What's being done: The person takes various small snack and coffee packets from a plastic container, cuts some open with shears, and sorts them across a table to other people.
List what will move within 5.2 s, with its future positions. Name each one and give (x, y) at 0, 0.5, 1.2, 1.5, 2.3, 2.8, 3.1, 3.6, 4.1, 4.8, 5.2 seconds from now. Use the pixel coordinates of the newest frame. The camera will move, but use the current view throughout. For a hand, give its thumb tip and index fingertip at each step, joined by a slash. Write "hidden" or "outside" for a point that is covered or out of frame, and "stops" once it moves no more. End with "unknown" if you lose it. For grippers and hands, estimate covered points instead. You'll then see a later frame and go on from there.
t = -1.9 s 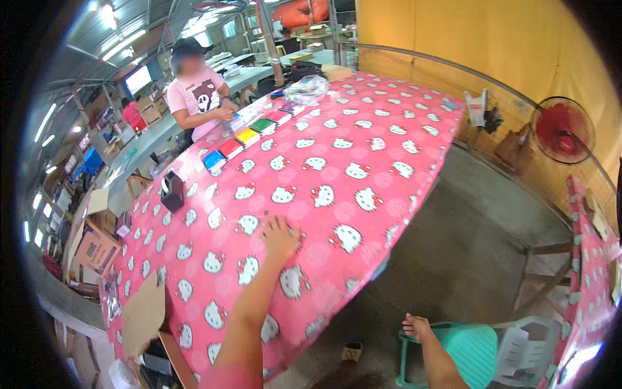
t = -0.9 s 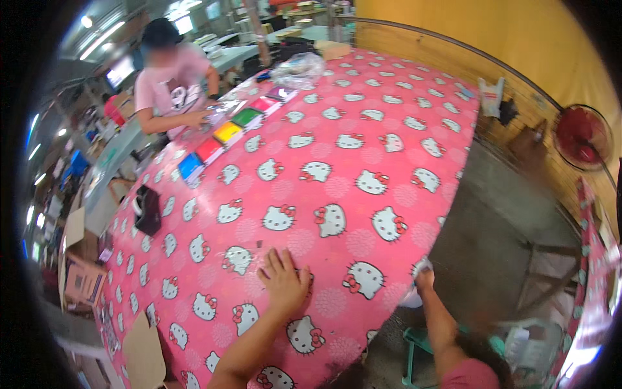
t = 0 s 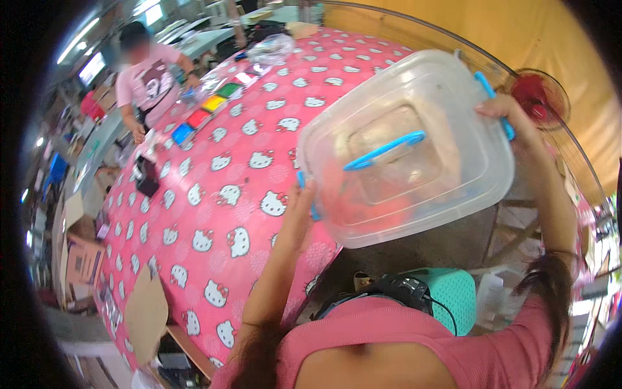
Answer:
clear plastic storage container with blue latches: (400, 160) (279, 218) stops
clear container lid with blue handle: (400, 149) (273, 206) (272, 208) (225, 169) (182, 266) stops
translucent pink plastic bag of snacks: hidden hidden hidden (309, 196) (303, 193) (313, 152) (321, 91) (318, 105) (318, 114) (319, 114) (317, 120)
packet of pale round biscuits: hidden hidden hidden hidden (253, 193) (247, 154) (257, 96) (293, 89) (301, 114) (355, 88) (345, 97)
left hand: (304, 185)/(305, 181) (200, 253)/(195, 248) (225, 220)/(210, 199) (159, 201)/(154, 192) (177, 210)/(163, 207) (235, 141)/(240, 144) (236, 84)/(253, 88) (268, 88)/(268, 88) (285, 104)/(283, 102) (289, 107)/(288, 104) (290, 118)/(284, 116)
right hand: (486, 109)/(475, 106) (331, 129)/(318, 144) (337, 104)/(336, 111) (324, 104)/(320, 102) (286, 171)/(280, 172) (290, 73)/(288, 75) (295, 15)/(289, 15) (326, 73)/(322, 71) (313, 125)/(306, 113) (356, 104)/(369, 99) (346, 105)/(348, 100)

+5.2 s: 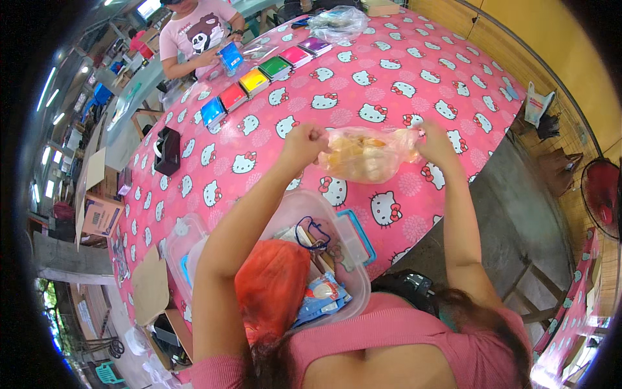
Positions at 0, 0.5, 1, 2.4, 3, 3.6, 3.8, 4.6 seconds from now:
packet of yellow biscuits: hidden (335, 148) (440, 127) (461, 135) stops
left hand: (329, 144)/(323, 136) (326, 123)/(319, 120) (331, 112)/(331, 118) (346, 131)/(346, 124) (348, 136)/(346, 122) (345, 134)/(351, 116) (347, 135)/(351, 115) (333, 118)/(338, 112)
right hand: (408, 139)/(413, 130) (342, 158)/(345, 137) (449, 112)/(461, 107) (369, 157)/(369, 147) (385, 190)/(383, 174) (398, 148)/(397, 134) (357, 176)/(354, 160) (380, 133)/(387, 106)

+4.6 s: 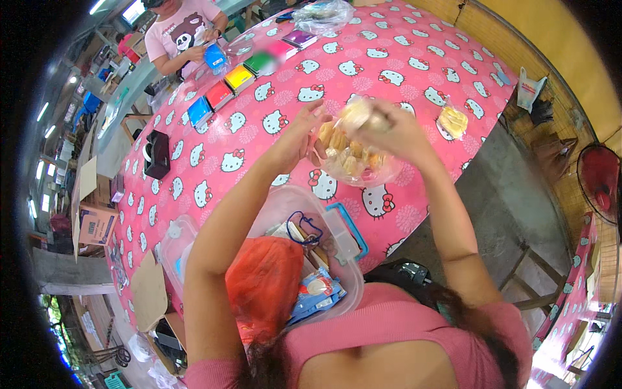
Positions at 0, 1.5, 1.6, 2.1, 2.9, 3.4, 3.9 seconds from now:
small packet of golden biscuits: hidden hidden hidden (367, 152) (370, 152) (370, 154) (394, 148)
left hand: (319, 110)/(325, 103) (337, 169)/(340, 143) (335, 171)/(339, 145) (335, 167)/(340, 139) (335, 164)/(335, 138) stops
right hand: (368, 123)/(375, 94) (360, 162)/(361, 137) (360, 161)/(365, 135) (363, 168)/(372, 138) (373, 160)/(375, 147) (370, 163)/(375, 146) (397, 145)/(392, 142)

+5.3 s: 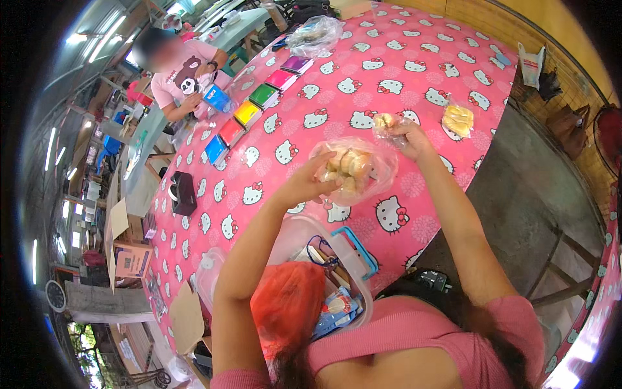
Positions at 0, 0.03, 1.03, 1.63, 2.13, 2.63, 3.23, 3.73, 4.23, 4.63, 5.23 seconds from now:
translucent pink plastic bag of snacks: (354, 170) (353, 171) (346, 172) (347, 173) (348, 173) (340, 181) (333, 161) (343, 153) (331, 163) (347, 179) (348, 165)
small packet of golden biscuits: (387, 124) (384, 125) (309, 118) stops
packet of golden round pastries: hidden hidden hidden hidden (352, 172) (382, 151) (572, 288) outside hidden hidden hidden
left hand: (341, 183)/(334, 154) (340, 183)/(333, 154) (342, 178)/(328, 137) (342, 189)/(342, 166) (346, 190)/(346, 163) (341, 195)/(341, 169) (332, 179)/(332, 154) (333, 164)/(335, 144) (323, 174)/(328, 148) (333, 183)/(332, 140) (280, 129)/(298, 128)
right hand: (391, 126)/(383, 116) (390, 127)/(383, 117) (345, 173)/(347, 160) (360, 169)/(358, 157) (357, 170)/(351, 158) (400, 159)/(381, 133) (574, 299)/(577, 283) outside (566, 366)/(566, 364) (460, 215)/(460, 204) (357, 157)/(346, 141)

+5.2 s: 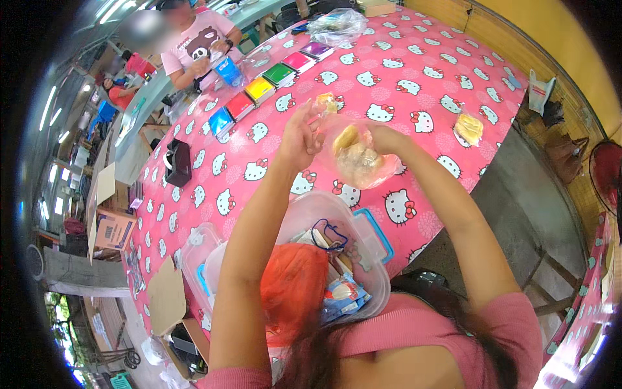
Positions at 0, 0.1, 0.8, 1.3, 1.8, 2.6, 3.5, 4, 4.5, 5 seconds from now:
translucent pink plastic bag of snacks: (360, 154) (354, 156) (363, 150) (350, 158) (341, 163) (340, 164) (335, 164) (330, 163) (338, 162) (352, 163)
clear packet of orange snacks: hidden hidden (377, 126) (376, 124) (367, 109) (329, 110) (331, 106) (334, 104) (344, 105) (371, 161)
left hand: (304, 105)/(319, 109) (303, 106)/(321, 110) (320, 115)/(336, 110) (315, 111)/(329, 103) (312, 107)/(324, 101) (316, 106)/(326, 102) (319, 107)/(322, 101) (320, 106)/(324, 102) (318, 108)/(324, 102) (316, 101)/(332, 108)
right hand: (366, 148)/(357, 131) (370, 153)/(361, 136) (373, 133)/(373, 121) (367, 138)/(365, 128) (362, 106)/(358, 101) (335, 107)/(330, 100) (345, 89)/(336, 93) (351, 88)/(341, 89) (357, 93)/(356, 82) (376, 150)/(371, 135)

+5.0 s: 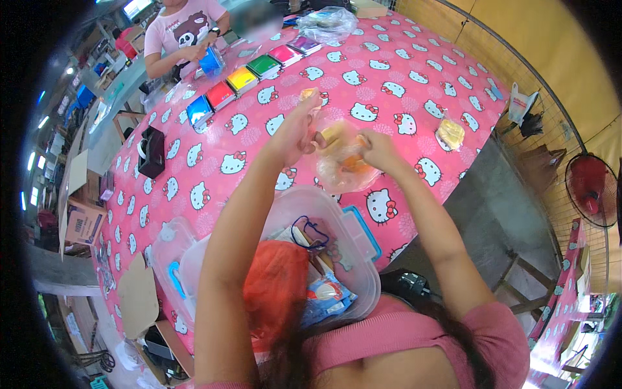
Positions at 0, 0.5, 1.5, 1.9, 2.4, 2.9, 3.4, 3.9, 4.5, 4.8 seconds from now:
translucent pink plastic bag of snacks: (343, 159) (343, 158) (348, 159) (349, 165) (355, 167) (350, 148) (344, 149) stops
clear packet of orange snacks: (356, 159) (336, 140) (339, 157) (329, 115) (324, 124) (299, 90) (268, 107) (205, 179) (160, 252) (148, 278)
clear packet of orange and yellow snacks: hidden hidden hidden hidden hidden (369, 136) (374, 107) (372, 125) (383, 110) (382, 119)
left hand: (312, 92)/(324, 102) (311, 97)/(326, 100) (342, 127)/(342, 128) (331, 118)/(332, 111) (312, 111)/(319, 116) (283, 93)/(299, 93) (242, 102)/(257, 110) (147, 198)/(150, 195) (151, 242)/(153, 238) (156, 257)/(157, 253)
right hand: (361, 148)/(357, 133) (347, 127)/(348, 120) (353, 163)/(356, 150) (355, 129)/(357, 121) (366, 178)/(367, 166) (377, 126)/(369, 126) (387, 100)/(371, 98) (392, 112)/(375, 112) (393, 126)/(384, 119) (406, 117)/(393, 113)

